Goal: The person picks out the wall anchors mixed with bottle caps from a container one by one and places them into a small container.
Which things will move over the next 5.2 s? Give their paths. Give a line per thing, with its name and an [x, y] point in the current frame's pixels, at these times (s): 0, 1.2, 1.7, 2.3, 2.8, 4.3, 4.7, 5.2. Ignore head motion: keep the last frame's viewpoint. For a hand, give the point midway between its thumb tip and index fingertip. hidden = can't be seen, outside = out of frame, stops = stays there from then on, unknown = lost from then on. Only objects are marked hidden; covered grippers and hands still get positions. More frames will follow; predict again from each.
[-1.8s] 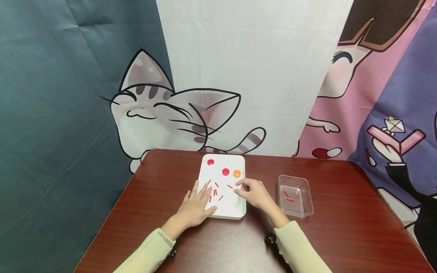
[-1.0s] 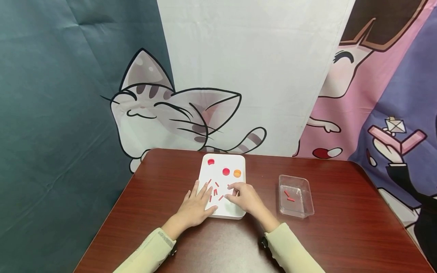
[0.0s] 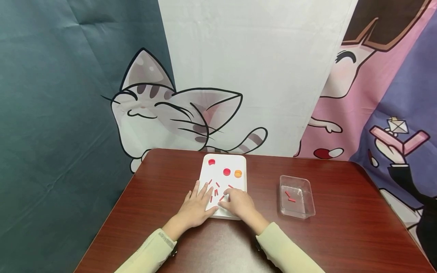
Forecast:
small red wall anchor: [222, 198] [222, 198] [222, 198] [222, 197] [223, 195] [241, 190] [247, 190] [253, 189]
right hand: [220, 201] [221, 202] [222, 201] [222, 200] [223, 199] [240, 193] [247, 193] [252, 193]

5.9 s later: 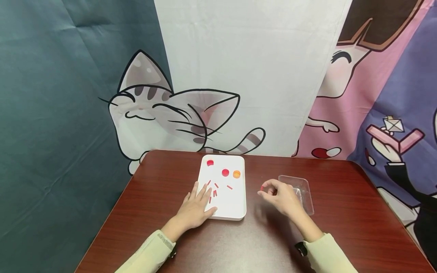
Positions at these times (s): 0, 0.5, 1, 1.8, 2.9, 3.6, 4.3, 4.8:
small red wall anchor: [262, 188] [270, 188] [279, 187] [292, 188] [301, 188] [302, 185] [289, 196] [289, 196]
right hand: [261, 192] [269, 192] [278, 191] [292, 192] [303, 192] [303, 189] [302, 186] [291, 185]

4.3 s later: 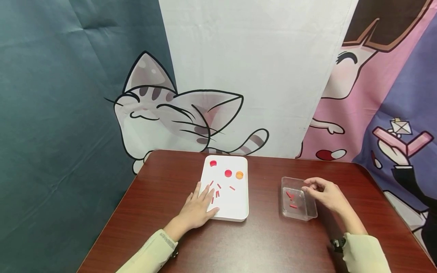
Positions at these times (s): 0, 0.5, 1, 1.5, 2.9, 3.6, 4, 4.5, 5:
right hand: [306, 188] [294, 187] [283, 185] [274, 183] [254, 182] [242, 181] [239, 183] [236, 185] [233, 187]

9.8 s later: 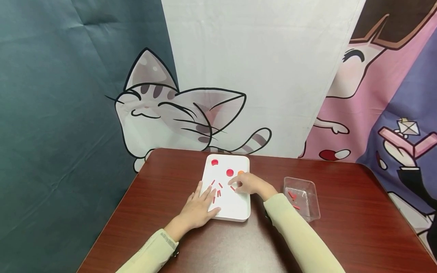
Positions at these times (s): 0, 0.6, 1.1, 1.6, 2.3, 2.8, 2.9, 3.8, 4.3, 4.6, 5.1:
small red wall anchor: [233, 188] [233, 188] [233, 188] [237, 180] [242, 179] [247, 180] [249, 180] [264, 181] [274, 182] [279, 183] [287, 185]
right hand: [232, 189] [233, 191] [234, 190] [237, 183] [242, 182] [247, 183] [249, 183] [263, 184] [274, 186] [280, 187] [288, 189]

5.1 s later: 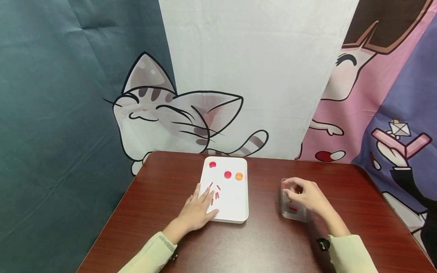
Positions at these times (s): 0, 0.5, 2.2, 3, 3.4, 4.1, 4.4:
small red wall anchor: [284, 186] [292, 188] [307, 192] [299, 197] [299, 197] hidden hidden
right hand: [285, 190] [294, 192] [308, 196] [304, 194] [297, 191] [283, 189] [278, 188]

